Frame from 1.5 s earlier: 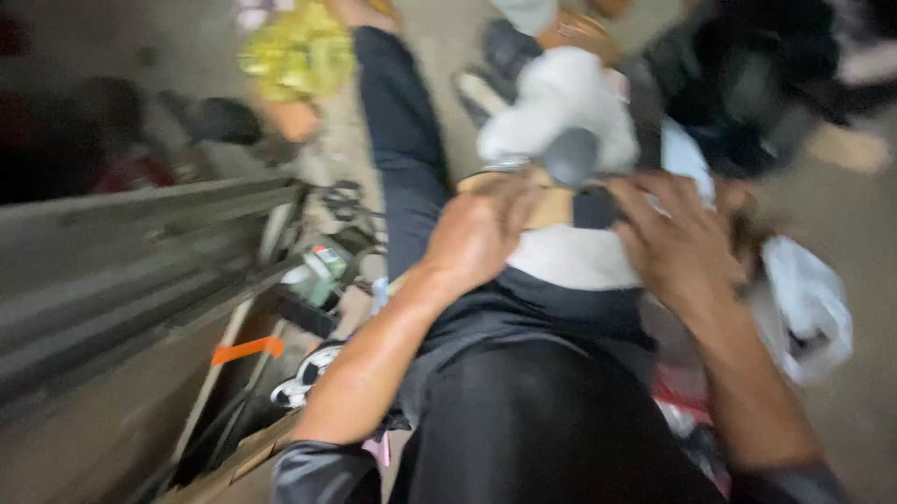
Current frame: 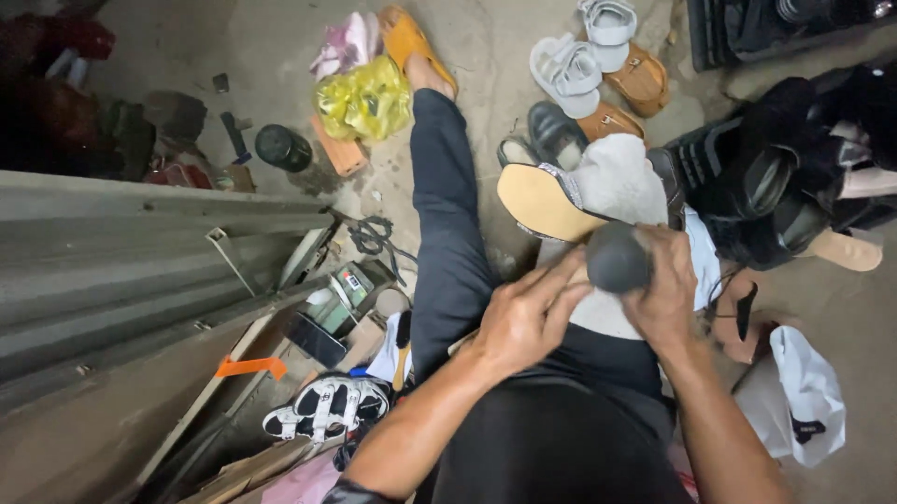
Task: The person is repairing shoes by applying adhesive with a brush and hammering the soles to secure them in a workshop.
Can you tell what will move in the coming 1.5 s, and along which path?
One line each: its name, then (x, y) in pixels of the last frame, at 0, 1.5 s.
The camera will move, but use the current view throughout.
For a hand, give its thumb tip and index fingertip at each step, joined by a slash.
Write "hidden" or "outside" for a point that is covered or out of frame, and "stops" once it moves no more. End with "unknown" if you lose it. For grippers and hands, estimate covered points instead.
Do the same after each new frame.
black rubber mallet: (618, 258) (532, 234)
heeled sandal with silver strap: (558, 204) (702, 219)
left hand: (591, 288)/(592, 253) (512, 270)/(513, 260)
right hand: (617, 257)/(632, 235) (711, 279)/(731, 280)

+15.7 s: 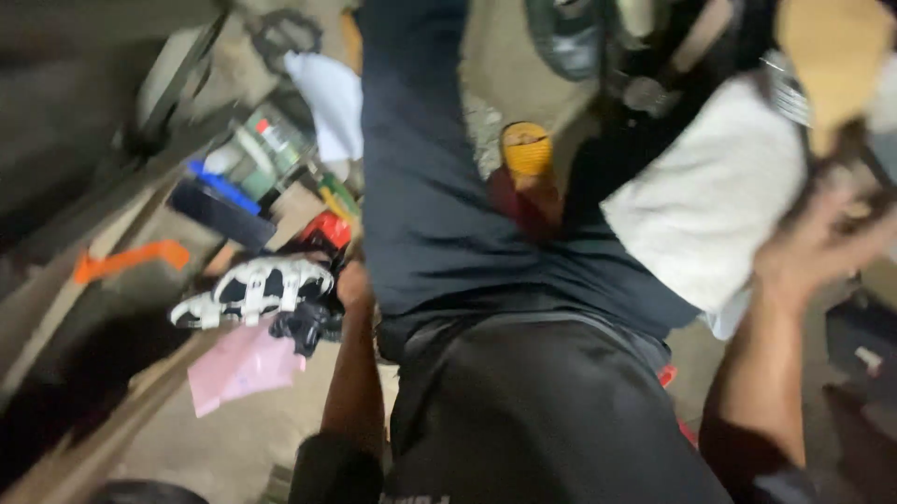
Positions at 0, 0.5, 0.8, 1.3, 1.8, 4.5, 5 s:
heeled sandal with silver strap: (830, 84) outside (763, 161) (740, 91) stops
tan stitched flip-flop: (359, 252) (357, 299) (540, 200) (754, 198) outside (893, 169) hidden
wooden shoe brush: (352, 39) hidden hidden hidden hidden (386, 37) (383, 61)
left hand: (370, 264)/(366, 272) (265, 270)/(279, 289) (371, 183)/(372, 251) (517, 178)/(514, 206) (705, 156)/(697, 178) (392, 117)/(396, 118) (442, 236)/(434, 233)
right hand: (843, 178)/(868, 175) outside (767, 195)/(737, 190) (746, 171)/(680, 158) outside/(866, 191) outside unknown

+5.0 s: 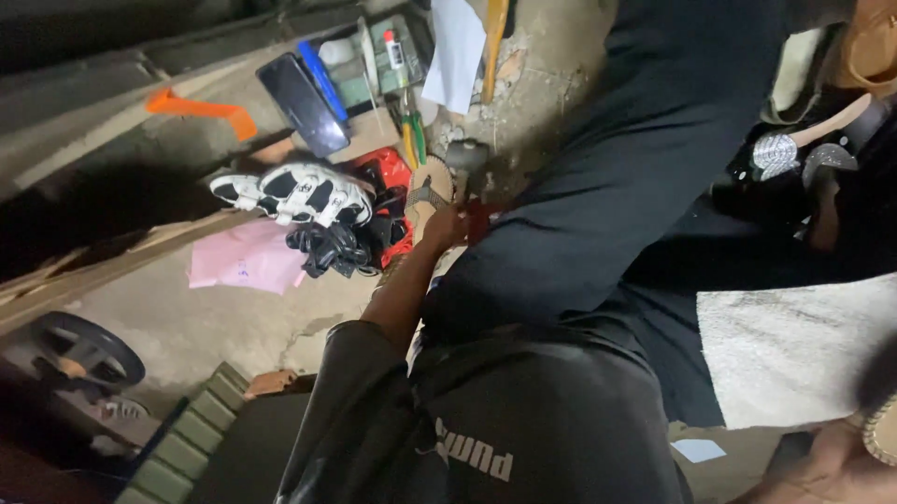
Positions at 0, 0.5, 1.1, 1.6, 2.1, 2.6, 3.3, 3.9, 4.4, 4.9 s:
black rubber mallet: (468, 157) (463, 162) (500, 166) (591, 177) (823, 177) (833, 144) (857, 141) (829, 190) outside outside
tan stitched flip-flop: hidden hidden outside (763, 228) (790, 192) (820, 151) (870, 229) (833, 273) (828, 289) (819, 272)
left hand: (475, 217)/(467, 210) (472, 183)/(455, 186) (424, 172)/(418, 176) (568, 213)/(563, 208) (747, 212)/(749, 175) (757, 166)/(756, 149) (799, 182)/(774, 182) (765, 211)/(743, 190) outside outside/(888, 135)

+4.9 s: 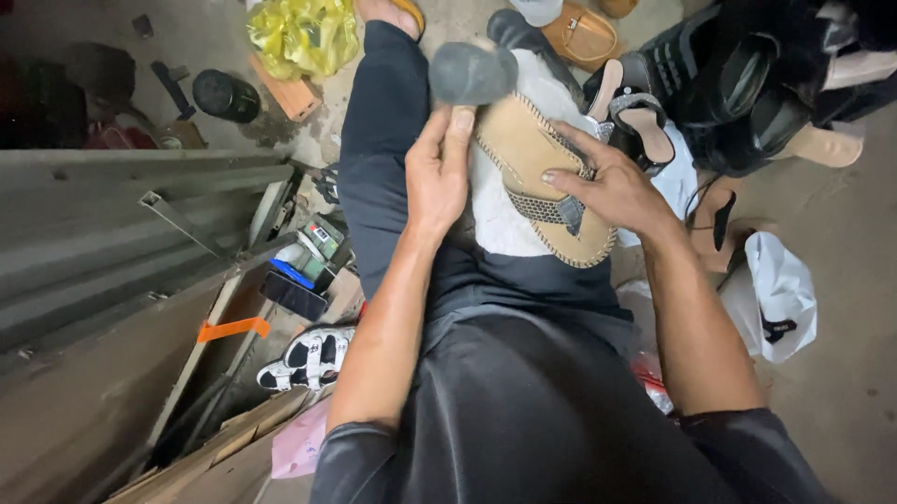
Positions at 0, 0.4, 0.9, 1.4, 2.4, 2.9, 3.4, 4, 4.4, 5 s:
black rubber mallet: (471, 74) (501, 82) (475, 85) (468, 135) (468, 123) (463, 124) (463, 129) (492, 152) (482, 130) (510, 161)
tan stitched flip-flop: (544, 179) (544, 179) (543, 174) (544, 173) (538, 143) (534, 142) (540, 151) (542, 139) (546, 104) (556, 108)
left hand: (473, 115)/(472, 104) (488, 122)/(483, 109) (474, 120)/(468, 109) (463, 167)/(468, 160) (468, 163)/(469, 147) (464, 169)/(470, 156) (460, 164)/(473, 171) (488, 186)/(492, 169) (481, 172)/(482, 170) (490, 199)/(477, 188)
right hand: (551, 177)/(552, 119) (547, 176)/(553, 120) (549, 177)/(557, 119) (548, 175)/(559, 121) (527, 160)/(544, 161) (505, 192)/(535, 176) (537, 170)/(555, 176) (544, 132)/(583, 83) (550, 73)/(567, 52) (563, 73)/(587, 54)

